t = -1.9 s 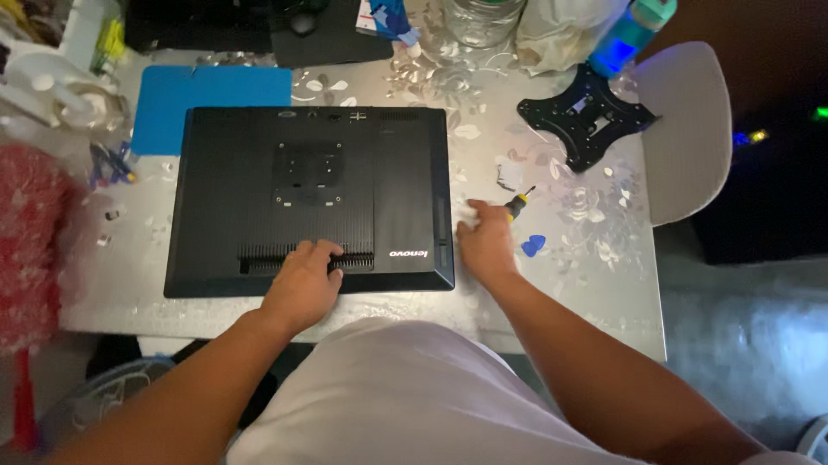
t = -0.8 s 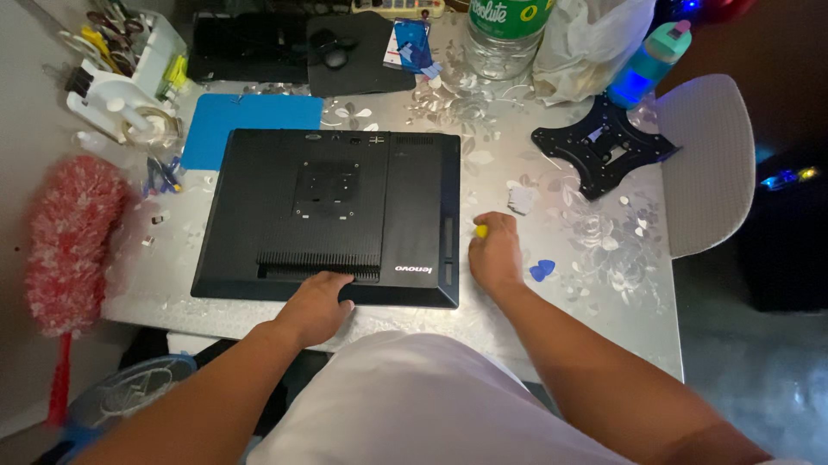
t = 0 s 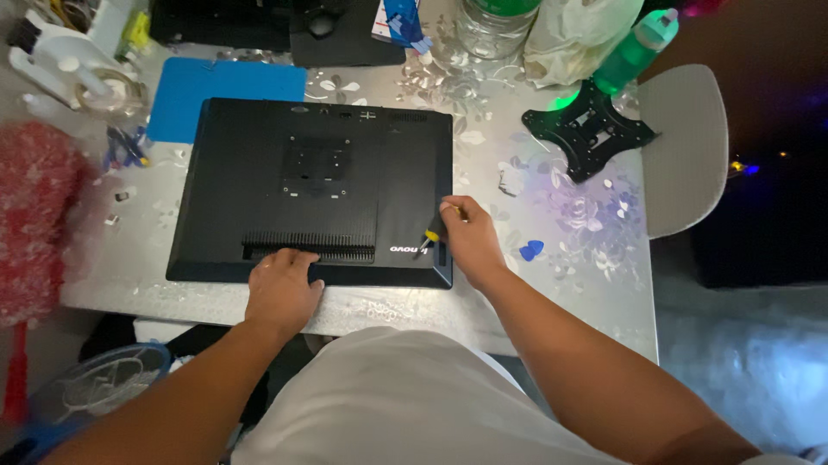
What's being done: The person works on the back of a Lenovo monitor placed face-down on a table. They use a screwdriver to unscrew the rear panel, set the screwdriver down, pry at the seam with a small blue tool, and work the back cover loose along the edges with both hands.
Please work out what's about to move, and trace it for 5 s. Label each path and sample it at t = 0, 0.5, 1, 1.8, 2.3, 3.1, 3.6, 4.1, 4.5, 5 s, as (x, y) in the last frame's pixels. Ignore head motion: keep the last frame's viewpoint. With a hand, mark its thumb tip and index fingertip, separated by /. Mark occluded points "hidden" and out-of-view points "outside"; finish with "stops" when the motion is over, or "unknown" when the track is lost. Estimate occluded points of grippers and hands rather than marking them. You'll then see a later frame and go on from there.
black Lenovo monitor: (316, 190) (316, 190) (316, 197) (314, 192) (332, 196) (353, 200) (354, 208) (358, 218) (359, 217) (360, 204)
yellow and black screwdriver: (436, 229) (464, 268) (452, 282) (418, 329) (435, 300) (402, 303) (403, 318) (403, 327) (401, 326) (417, 310)
left hand: (320, 285)/(312, 255) (307, 289)/(311, 258) (296, 290)/(308, 260) (290, 289)/(305, 255) (315, 283)/(331, 241) (365, 282)/(376, 258) (314, 147)/(313, 136) (321, 116)/(313, 130) (325, 122)/(317, 134) (314, 117)/(306, 128)
right hand: (443, 205)/(440, 204) (447, 238)/(444, 245) (430, 256)/(429, 262) (382, 305)/(382, 309) (412, 256)/(403, 279) (396, 247)/(394, 269) (407, 263)/(400, 280) (407, 282)/(403, 292) (405, 282)/(400, 288) (419, 259)/(416, 268)

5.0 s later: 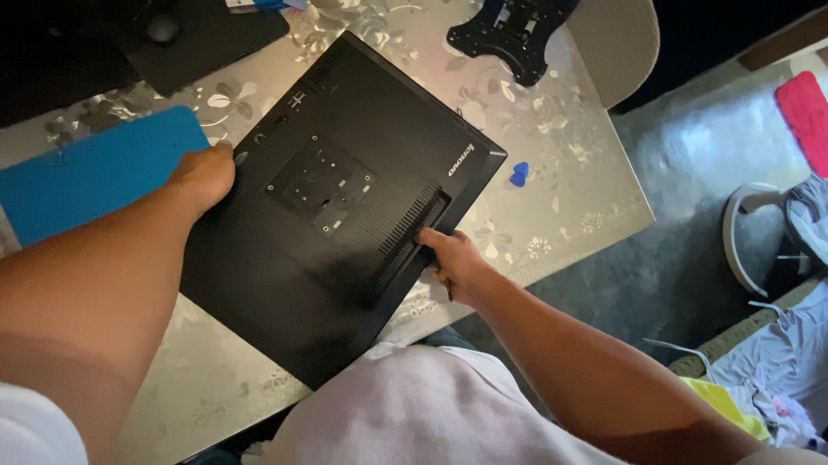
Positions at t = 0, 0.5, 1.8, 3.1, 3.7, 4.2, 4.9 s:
black Lenovo monitor: (329, 211) (329, 205) (325, 211) (283, 226) (317, 223) stops
left hand: (221, 143)/(213, 157) (225, 131)/(218, 153) (211, 154)/(237, 159) (237, 307)/(275, 301) (339, 306)/(375, 307) (338, 297)/(375, 322) (340, 298)/(371, 311)
right hand: (419, 234)/(418, 242) (426, 229)/(426, 232) (418, 237)/(420, 239) (295, 115)/(286, 94) (253, 142)/(227, 124) (239, 149)/(221, 133) (246, 155)/(227, 133)

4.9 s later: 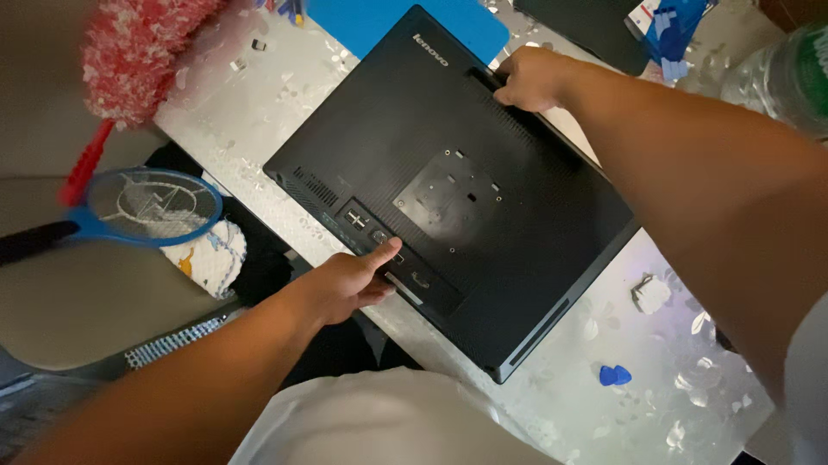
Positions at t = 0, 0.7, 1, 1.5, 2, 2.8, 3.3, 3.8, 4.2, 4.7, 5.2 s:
yellow and black screwdriver: hidden (512, 210) (488, 276) (466, 333) (467, 332) (488, 332) (500, 329) (520, 350) (512, 355) (489, 351) (481, 336)
left hand: (393, 243)/(390, 277) (405, 263)/(398, 255) (434, 285)/(435, 273) (390, 307)/(423, 291) (392, 301)/(426, 282) (408, 302)/(432, 276) (396, 297)/(417, 274) (400, 313)/(420, 291) (403, 312)/(420, 287) (405, 311)/(421, 286) (466, 339)/(487, 311)
right hand: (488, 98)/(498, 73) (496, 203)/(503, 171) (481, 264)/(500, 257) (468, 320)/(490, 322) (452, 334)/(479, 328) (480, 339)/(508, 330) (497, 336)/(522, 322) (515, 357)/(540, 348) (506, 365)/(529, 352) (477, 359)/(493, 342) (474, 349)/(494, 336)

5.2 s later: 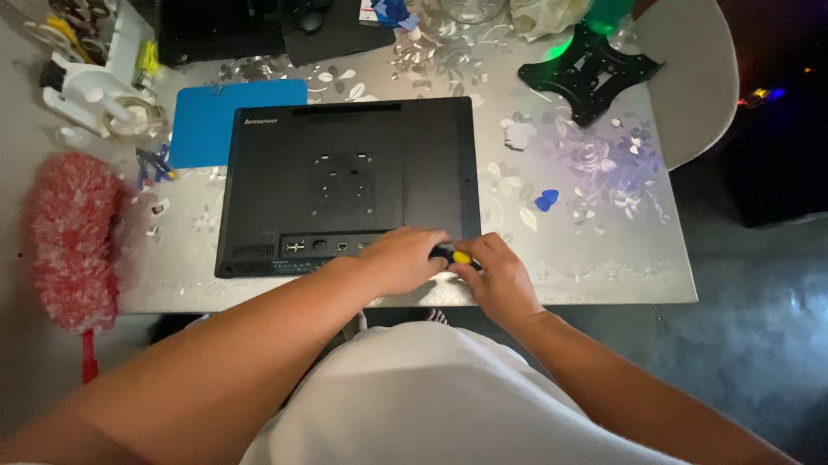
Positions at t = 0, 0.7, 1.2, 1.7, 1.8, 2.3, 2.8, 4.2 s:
left hand: (443, 265)/(444, 239) (455, 275)/(442, 270) (460, 279)/(443, 262) (451, 278)/(445, 273) (453, 275)/(456, 266) (473, 267)/(444, 268) (469, 273)/(453, 262) (466, 257)/(463, 241)
right hand: (456, 269)/(460, 247) (456, 275)/(463, 254) (459, 279)/(459, 255) (454, 284)/(452, 251) (455, 278)/(452, 250) (459, 280)/(461, 248) (472, 276)/(468, 235) (458, 277)/(468, 241)

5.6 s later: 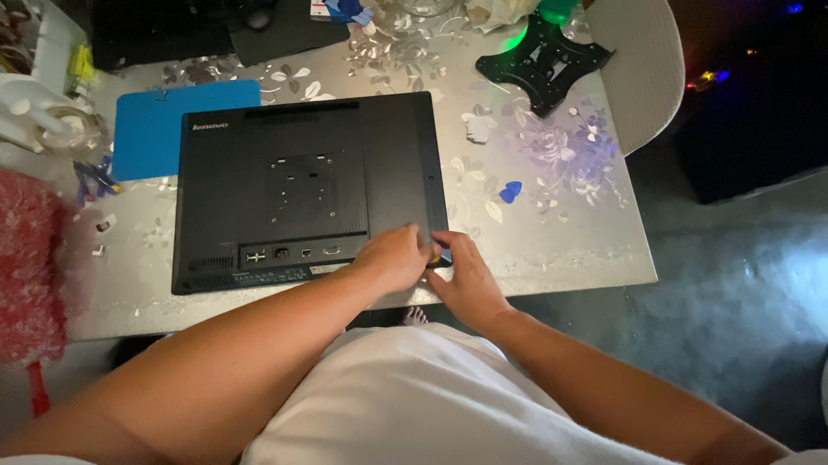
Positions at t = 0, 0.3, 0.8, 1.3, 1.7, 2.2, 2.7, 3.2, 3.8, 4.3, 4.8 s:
yellow and black screwdriver: (433, 254) (429, 244) (427, 248) (430, 260) (430, 262) (436, 255) (434, 260) (432, 249) (453, 248) (455, 246) (374, 244)
left hand: (437, 250)/(415, 247) (438, 250)/(421, 243) (437, 257)/(417, 248) (432, 251)/(413, 252) (436, 256)/(413, 257) (440, 248)/(424, 241) (440, 253)/(414, 248) (439, 258)/(417, 248) (410, 266)/(410, 254) (408, 273)/(406, 258) (389, 250)/(374, 235)
right hand: (429, 276)/(438, 237) (433, 270)/(439, 231) (431, 273)/(438, 237) (427, 273)/(436, 244) (430, 274)/(436, 244) (431, 270)/(442, 232) (431, 273)/(434, 240) (434, 268)/(432, 243) (455, 257)/(461, 234) (455, 252)/(464, 229) (380, 258)/(380, 224)

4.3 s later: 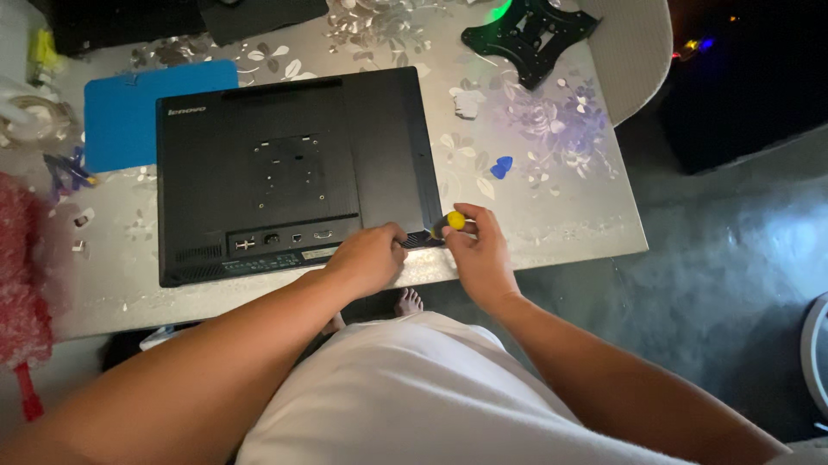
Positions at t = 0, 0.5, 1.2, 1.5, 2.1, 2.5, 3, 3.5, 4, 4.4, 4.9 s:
yellow and black screwdriver: (448, 225) (366, 227) (205, 274) (187, 284) (193, 288) (194, 288) (191, 282) hidden hidden hidden hidden
left hand: (402, 254)/(399, 240) (382, 232)/(365, 217) (215, 283)/(203, 262) (194, 290)/(182, 269) (198, 299)/(191, 278) (199, 299)/(192, 275) (195, 296)/(187, 275) (220, 279)/(206, 275) (220, 266)/(205, 267) (219, 268)/(203, 272) (210, 274)/(194, 268)
right hand: (448, 231)/(456, 208) (374, 240)/(371, 206) (289, 249)/(280, 232) (260, 244)/(254, 232) (245, 252)/(243, 241) (244, 250)/(240, 240) (255, 249)/(251, 241) (261, 254)/(257, 247) (266, 249)/(264, 242) (272, 240)/(271, 235) (272, 239)/(273, 234)

